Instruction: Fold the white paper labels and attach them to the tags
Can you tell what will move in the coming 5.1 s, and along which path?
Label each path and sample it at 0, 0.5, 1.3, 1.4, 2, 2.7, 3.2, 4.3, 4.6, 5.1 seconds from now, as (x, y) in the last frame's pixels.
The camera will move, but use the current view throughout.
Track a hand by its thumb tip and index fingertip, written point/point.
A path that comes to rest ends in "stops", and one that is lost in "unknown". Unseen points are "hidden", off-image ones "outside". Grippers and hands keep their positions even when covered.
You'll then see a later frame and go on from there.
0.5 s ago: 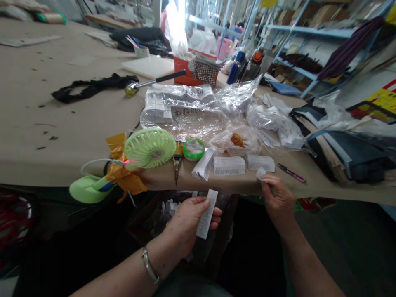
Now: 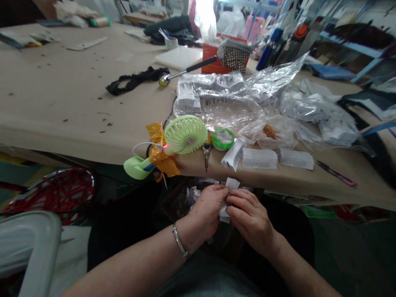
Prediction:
white paper label set: (228, 200) (226, 202) (226, 221) (228, 225) (223, 218) (221, 218) (212, 211) (206, 180) (205, 178) (201, 186)
left hand: (237, 191)/(235, 192) (235, 189)/(234, 194) (241, 211)/(240, 221) (243, 216)/(242, 226) (237, 207)/(235, 214) (234, 205)/(234, 211) (221, 198)/(223, 210) (204, 176)/(208, 183) (203, 174)/(207, 181) (205, 189)/(208, 183)
right hand: (232, 211)/(227, 214) (233, 214)/(227, 210) (236, 214)/(225, 197) (242, 221)/(227, 208) (235, 205)/(230, 190) (232, 200)/(230, 193) (219, 192)/(221, 197) (211, 175)/(210, 179) (210, 174)/(209, 178) (236, 176)/(234, 166)

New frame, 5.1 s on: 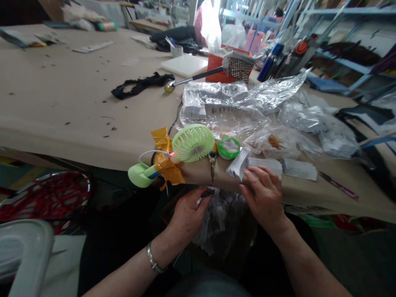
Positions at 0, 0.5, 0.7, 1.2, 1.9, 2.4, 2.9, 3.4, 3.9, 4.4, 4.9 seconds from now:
white paper label set: hidden (244, 175) (242, 197) (239, 204) (248, 209) (247, 213) (250, 216) (238, 211) (234, 220) (227, 230) (228, 242)
left hand: (210, 199)/(213, 192) (238, 198)/(242, 205) (249, 187)/(252, 194) (246, 195)/(249, 197) (260, 198)/(262, 203) (254, 202)/(257, 207) (256, 204)/(260, 210) (252, 203)/(252, 205) (238, 202)/(240, 209) (239, 214)/(242, 227) (243, 229)/(243, 236)
right hand: (243, 186)/(241, 175) (251, 188)/(245, 187) (249, 209)/(243, 209) (260, 185)/(257, 179) (254, 216)/(247, 219) (286, 188)/(297, 171) (293, 203)/(291, 200) (246, 222)/(239, 224) (245, 217)/(242, 207) (231, 206)/(233, 208) (241, 236)/(223, 219)

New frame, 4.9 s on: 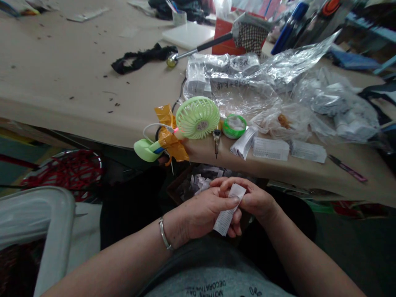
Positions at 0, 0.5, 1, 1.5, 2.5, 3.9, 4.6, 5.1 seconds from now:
white paper label set: (229, 210) (226, 204) (223, 200) (216, 193) (216, 167) hidden hidden hidden
white paper label set: hidden hidden hidden hidden hidden (248, 151) (241, 179) (249, 180)
left hand: (243, 200)/(244, 207) (239, 192)/(239, 202) (237, 190)/(235, 197) (229, 181)/(228, 193) (213, 162)/(217, 170) (236, 175)/(239, 182) (249, 172)/(251, 173) (263, 174)/(264, 176)
right hand: (241, 205)/(225, 191) (235, 191)/(226, 177) (232, 187)/(226, 174) (224, 175)/(226, 179) (220, 162)/(219, 166) (253, 166)/(248, 162) (264, 164)/(261, 158) (254, 188)/(248, 187)

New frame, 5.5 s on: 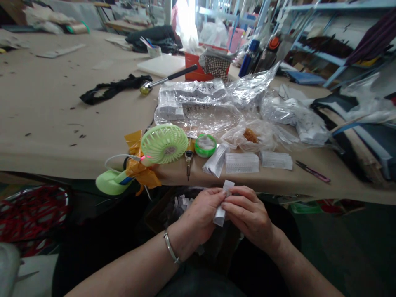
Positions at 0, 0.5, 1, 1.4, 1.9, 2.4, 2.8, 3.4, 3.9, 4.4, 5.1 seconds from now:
white paper label set: (223, 204) (220, 208) (219, 210) (211, 209) (211, 211) (210, 229) (211, 238) (206, 228) (203, 226) (191, 206) (188, 192)
left hand: (233, 194)/(234, 196) (227, 197)/(228, 199) (231, 198)/(231, 200) (220, 197)/(220, 197) (218, 198)/(222, 200) (223, 214)/(224, 224) (223, 228)/(225, 236) (218, 215)/(218, 223) (211, 211)/(216, 218) (194, 202)/(196, 210) (184, 189)/(190, 194)
right hand: (231, 210)/(224, 206) (269, 183)/(269, 172) (234, 209)/(226, 206) (218, 216)/(209, 216) (226, 207)/(224, 199) (219, 209)/(220, 211) (224, 234)/(212, 218) (218, 214)/(213, 198) (212, 205)/(212, 202) (195, 196)/(199, 201) (192, 187)/(192, 191)

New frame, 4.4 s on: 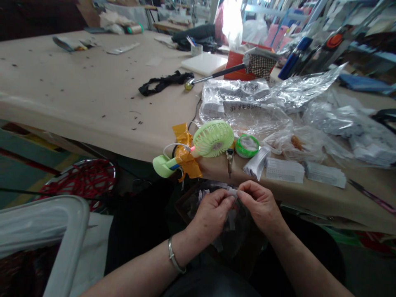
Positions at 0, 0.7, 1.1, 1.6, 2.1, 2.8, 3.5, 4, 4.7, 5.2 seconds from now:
white paper label set: (233, 200) (230, 186) (228, 185) (227, 189) hidden hidden hidden hidden hidden hidden
white paper label set: hidden hidden hidden hidden (261, 170) (256, 200) (264, 207) (257, 208) (260, 211) (255, 209)
left hand: (237, 198)/(238, 206) (227, 183)/(232, 189) (227, 180)/(231, 186) (226, 190)/(230, 192) (242, 199)/(246, 205) (263, 192)/(265, 194) (281, 197)/(281, 201) (265, 199)/(267, 201) (268, 200)/(271, 205) (267, 199)/(265, 202)
right hand: (238, 192)/(240, 198) (234, 183)/(233, 186) (234, 180)/(233, 184) (251, 193)/(247, 187) (266, 183)/(261, 180) (276, 187)/(276, 177) (267, 213)/(261, 215) (303, 188)/(318, 171) (317, 204)/(315, 198) (263, 219)/(254, 220)

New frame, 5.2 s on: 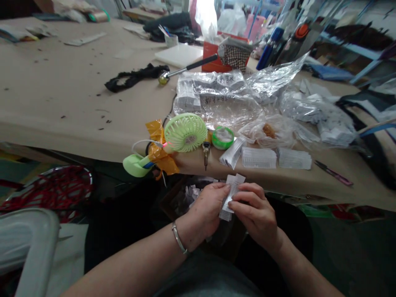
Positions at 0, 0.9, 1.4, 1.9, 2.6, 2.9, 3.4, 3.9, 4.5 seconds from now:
white paper label set: (230, 198) (230, 205) (226, 216) (228, 225) (219, 220) (216, 219) (209, 203) (211, 212) (209, 207)
left hand: (239, 187)/(239, 191) (235, 191)/(240, 200) (239, 204)/(240, 211) (242, 217)/(241, 224) (233, 210)/(232, 215) (231, 207)/(230, 213) (215, 191)/(219, 191) (220, 197)/(224, 201) (218, 197)/(220, 209)
right hand: (237, 206)/(228, 209) (238, 190)/(239, 189) (236, 200)/(229, 186) (235, 218)/(229, 209) (229, 205)/(222, 193) (228, 202)/(224, 187) (209, 235)/(218, 195) (216, 229)/(225, 193) (212, 189)/(214, 193)

